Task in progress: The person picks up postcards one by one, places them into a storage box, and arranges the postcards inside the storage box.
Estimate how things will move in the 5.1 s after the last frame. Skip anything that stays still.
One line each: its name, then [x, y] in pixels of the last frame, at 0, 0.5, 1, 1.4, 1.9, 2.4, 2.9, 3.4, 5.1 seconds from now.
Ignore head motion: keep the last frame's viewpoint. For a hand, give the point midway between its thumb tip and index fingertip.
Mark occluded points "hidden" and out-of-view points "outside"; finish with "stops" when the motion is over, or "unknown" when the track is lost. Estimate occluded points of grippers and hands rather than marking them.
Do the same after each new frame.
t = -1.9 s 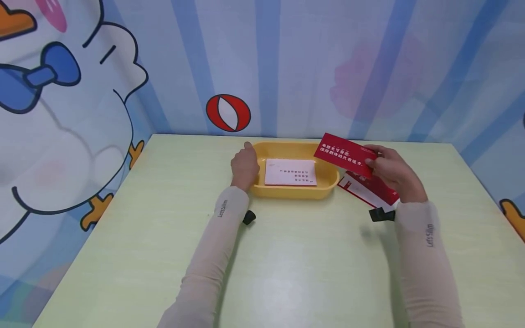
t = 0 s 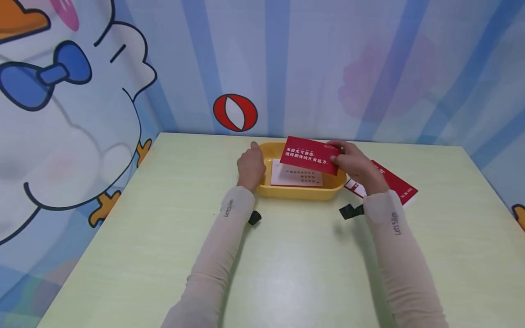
red postcard with small white text: [310, 155] [305, 157] [302, 157] [301, 158] [300, 163] [298, 166] [298, 168] [297, 168] [294, 172]
right hand: [323, 152] [316, 154] [314, 154] [315, 154] [313, 156] [310, 157] [309, 156] [307, 157] [305, 168]

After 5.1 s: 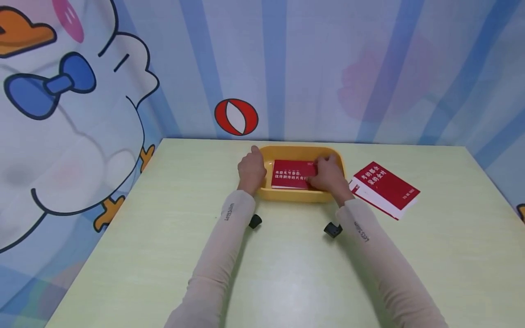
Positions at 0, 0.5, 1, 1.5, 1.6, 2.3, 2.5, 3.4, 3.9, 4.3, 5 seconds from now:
right hand: [306, 171] [306, 171] [306, 164] [306, 164] [306, 163] [325, 152] [329, 152] [351, 156] [364, 162] [373, 167] [382, 176]

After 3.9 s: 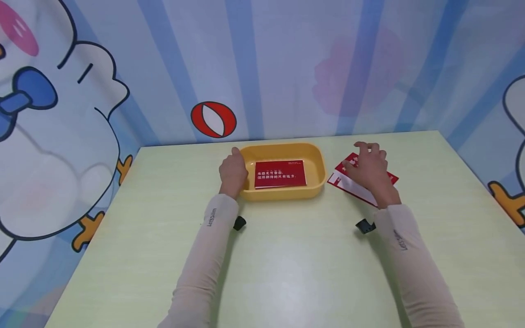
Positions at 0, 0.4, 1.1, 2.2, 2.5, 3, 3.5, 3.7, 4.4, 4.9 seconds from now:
red postcard with large white text: [352, 163] [352, 163] [352, 163] [362, 170] [362, 171] [360, 170] [359, 170] stops
right hand: [343, 154] [352, 159] [361, 167] [365, 175] stops

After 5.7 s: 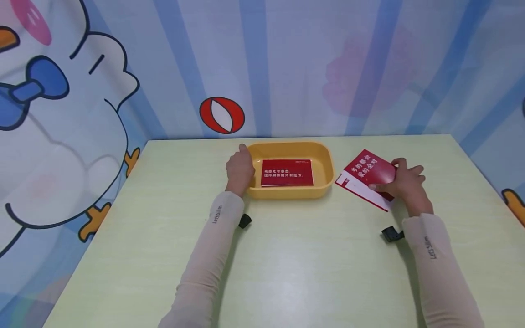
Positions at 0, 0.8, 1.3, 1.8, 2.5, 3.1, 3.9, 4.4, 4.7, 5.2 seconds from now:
red postcard with large white text: [372, 171] [372, 172] [372, 170] [371, 170] [369, 166] [367, 159] [349, 155] [331, 153] [319, 154] [306, 156]
right hand: [376, 174] [376, 174] [375, 172] [373, 172] [371, 168] [369, 161] [351, 156] [334, 153] [323, 151] [311, 151]

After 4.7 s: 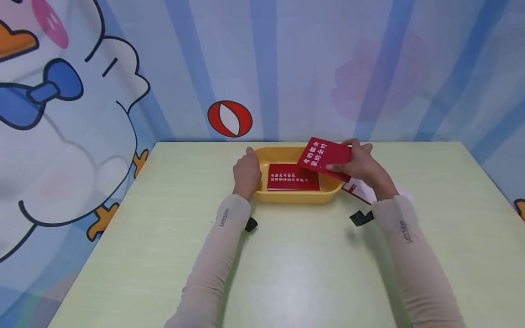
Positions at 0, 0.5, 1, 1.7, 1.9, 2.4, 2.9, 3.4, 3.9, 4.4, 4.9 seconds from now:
red postcard with large white text: [326, 159] [313, 160] [304, 165] [299, 169] [297, 170] [294, 173] stops
right hand: [330, 156] [318, 155] [308, 158] [305, 162] [304, 162] [302, 164] [304, 162] [301, 167] stops

